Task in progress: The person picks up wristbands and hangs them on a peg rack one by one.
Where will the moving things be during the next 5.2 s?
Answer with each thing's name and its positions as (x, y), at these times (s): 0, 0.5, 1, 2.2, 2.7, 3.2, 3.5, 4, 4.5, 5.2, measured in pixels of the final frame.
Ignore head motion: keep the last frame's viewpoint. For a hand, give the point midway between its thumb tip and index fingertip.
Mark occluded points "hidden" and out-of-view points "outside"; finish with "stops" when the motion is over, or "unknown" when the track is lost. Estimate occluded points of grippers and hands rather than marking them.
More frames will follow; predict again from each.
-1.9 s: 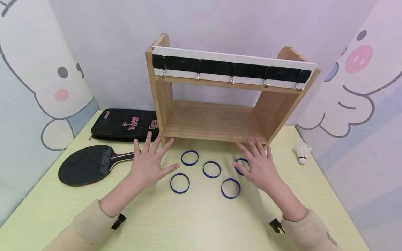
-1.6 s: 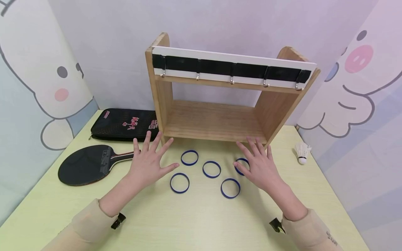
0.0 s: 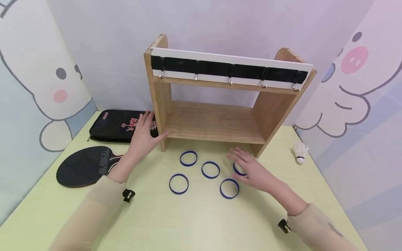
blue wristband: (229, 188) (229, 188) (229, 188) (224, 177) (212, 164) (193, 141) (181, 121) (169, 89) (167, 86) (162, 87)
right hand: (230, 168) (230, 175) (231, 180) (228, 171) (219, 158) (207, 137) (197, 122) (185, 95) (180, 91) (189, 106)

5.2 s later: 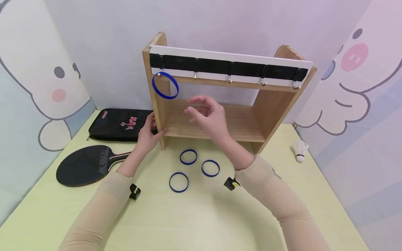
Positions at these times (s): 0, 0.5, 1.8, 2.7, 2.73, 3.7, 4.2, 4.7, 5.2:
blue wristband: (210, 168) (210, 168) (211, 168) (213, 167) (214, 167) (217, 146) (210, 121) (199, 90) (198, 87)
right hand: (188, 105) (195, 138) (214, 165) (215, 161) (215, 161) (221, 140) (221, 113) (215, 90) (211, 91)

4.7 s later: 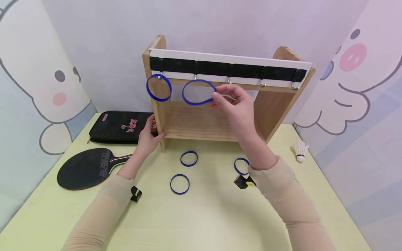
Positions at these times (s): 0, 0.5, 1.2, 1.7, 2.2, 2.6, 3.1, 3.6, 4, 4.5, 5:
blue wristband: (242, 166) (242, 166) (242, 166) (242, 166) (242, 166) (242, 166) (241, 167) (241, 169) (242, 167) (241, 164) (239, 151)
right hand: (215, 92) (211, 93) (217, 110) (226, 137) (238, 155) (245, 161) (243, 163) (243, 163) (244, 160) (244, 158) (246, 146)

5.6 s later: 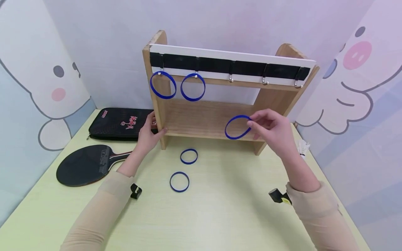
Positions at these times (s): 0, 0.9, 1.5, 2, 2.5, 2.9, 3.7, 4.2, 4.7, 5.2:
blue wristband: (239, 127) (230, 87) (228, 92) stops
blue wristband: (179, 182) (179, 182) (179, 182) (179, 182) (179, 182) (179, 182) (180, 182) (182, 181) (186, 178) (194, 169)
right hand: (252, 121) (247, 86) (244, 94) (234, 117) (211, 143) (198, 166) (187, 184) (189, 181) (194, 178) (202, 170)

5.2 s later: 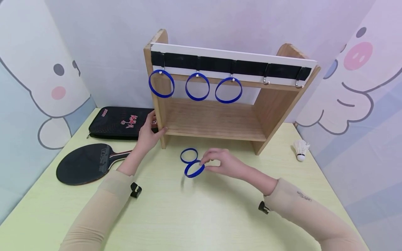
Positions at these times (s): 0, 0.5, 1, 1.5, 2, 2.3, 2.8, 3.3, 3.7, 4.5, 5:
blue wristband: (195, 169) (206, 161) (225, 142) (248, 125) (261, 104) (267, 92) (261, 92) stops
right hand: (202, 170) (214, 160) (234, 138) (263, 119) (280, 95) (285, 86) (279, 87) (279, 93) (268, 105) (218, 140) (201, 156)

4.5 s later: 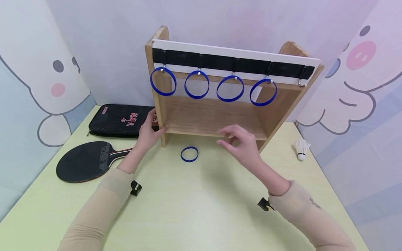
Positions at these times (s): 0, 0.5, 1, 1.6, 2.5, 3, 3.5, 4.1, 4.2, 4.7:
blue wristband: (190, 154) (190, 154) (190, 154) (190, 154) (196, 161) (204, 160) (217, 153) (237, 138) (241, 134) (270, 118)
right hand: (219, 139) (202, 155) (197, 160) (197, 161) (202, 162) (209, 160) (222, 152) (244, 130) (249, 125) (281, 108)

